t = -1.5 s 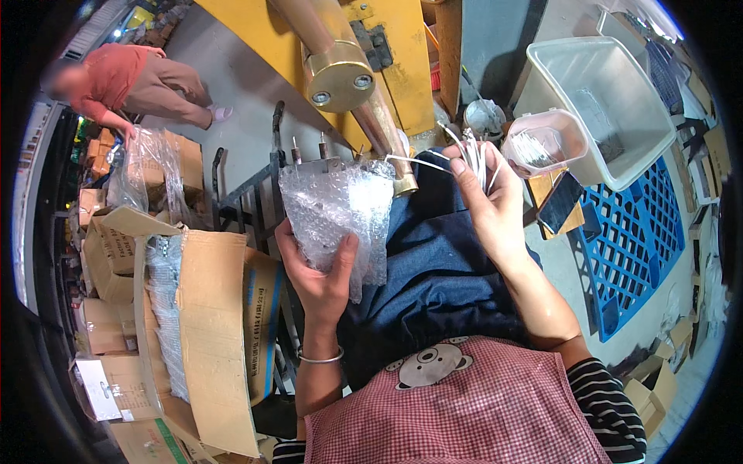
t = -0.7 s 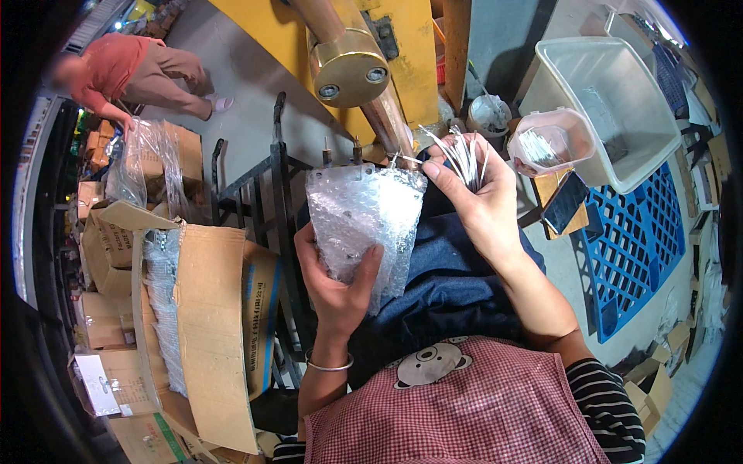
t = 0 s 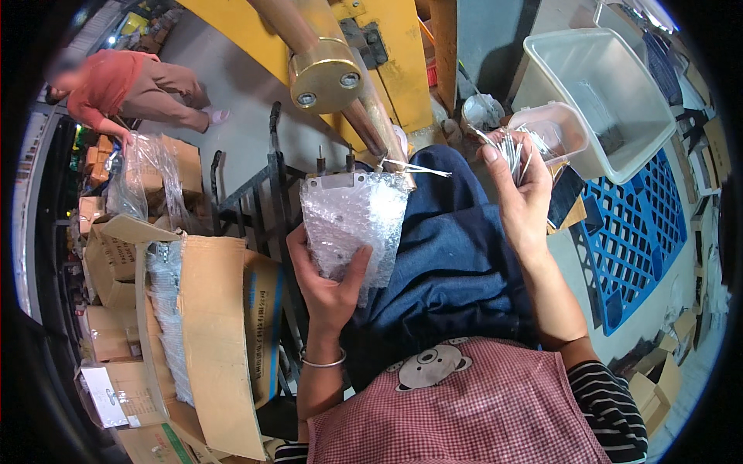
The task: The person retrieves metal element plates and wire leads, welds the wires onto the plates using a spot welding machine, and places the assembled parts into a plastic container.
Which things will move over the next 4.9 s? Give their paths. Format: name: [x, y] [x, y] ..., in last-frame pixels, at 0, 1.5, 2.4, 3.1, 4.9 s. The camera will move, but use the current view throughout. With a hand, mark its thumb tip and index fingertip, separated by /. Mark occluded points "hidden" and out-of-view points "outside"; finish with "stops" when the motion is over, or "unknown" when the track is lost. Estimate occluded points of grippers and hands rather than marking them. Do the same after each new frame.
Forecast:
bubble-wrapped metal plate: [353, 226] [377, 230] [388, 239] [461, 239] hidden
bunch of white wire leads: [509, 154] [506, 150] [505, 159] [490, 231] [575, 129]
single white wire lead: [418, 169] [442, 194] [459, 209] [506, 179] hidden
single white wire lead: hidden [428, 163] [439, 170] [500, 165] hidden
left hand: [369, 249]/[318, 221] [368, 241]/[344, 218] [381, 247]/[362, 226] [450, 257]/[442, 216] [394, 216]/[350, 79]
right hand: [485, 151]/[489, 140] [469, 152]/[475, 142] [465, 155]/[462, 154] [468, 231]/[458, 214] [569, 120]/[572, 138]

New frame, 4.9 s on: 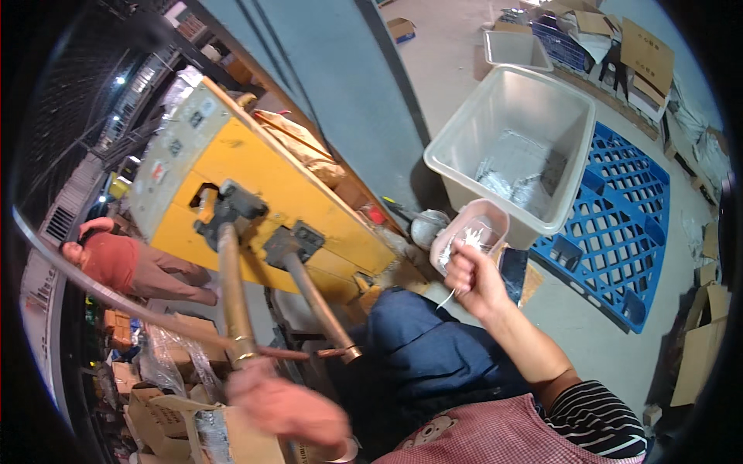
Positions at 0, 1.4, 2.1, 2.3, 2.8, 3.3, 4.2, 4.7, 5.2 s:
bunch of white wire leads: [468, 246] [380, 373] [369, 388] [370, 387] [369, 390] [362, 390] [349, 390] [349, 393] [357, 395]
left hand: [290, 414]/[253, 382] [387, 394]/[410, 390] [374, 399]/[395, 394] [376, 399]/[395, 397] [377, 400]/[394, 402] [376, 402]/[389, 400] [360, 400]/[377, 400] [359, 403]/[376, 407] [358, 403]/[378, 397]
right hand: [459, 242]/[468, 256] [362, 381]/[371, 395] [378, 396]/[381, 391] [379, 392]/[380, 387] [380, 379]/[377, 368] [375, 385]/[372, 374] [377, 395]/[376, 391] [376, 406]/[364, 392] [370, 393]/[379, 390]

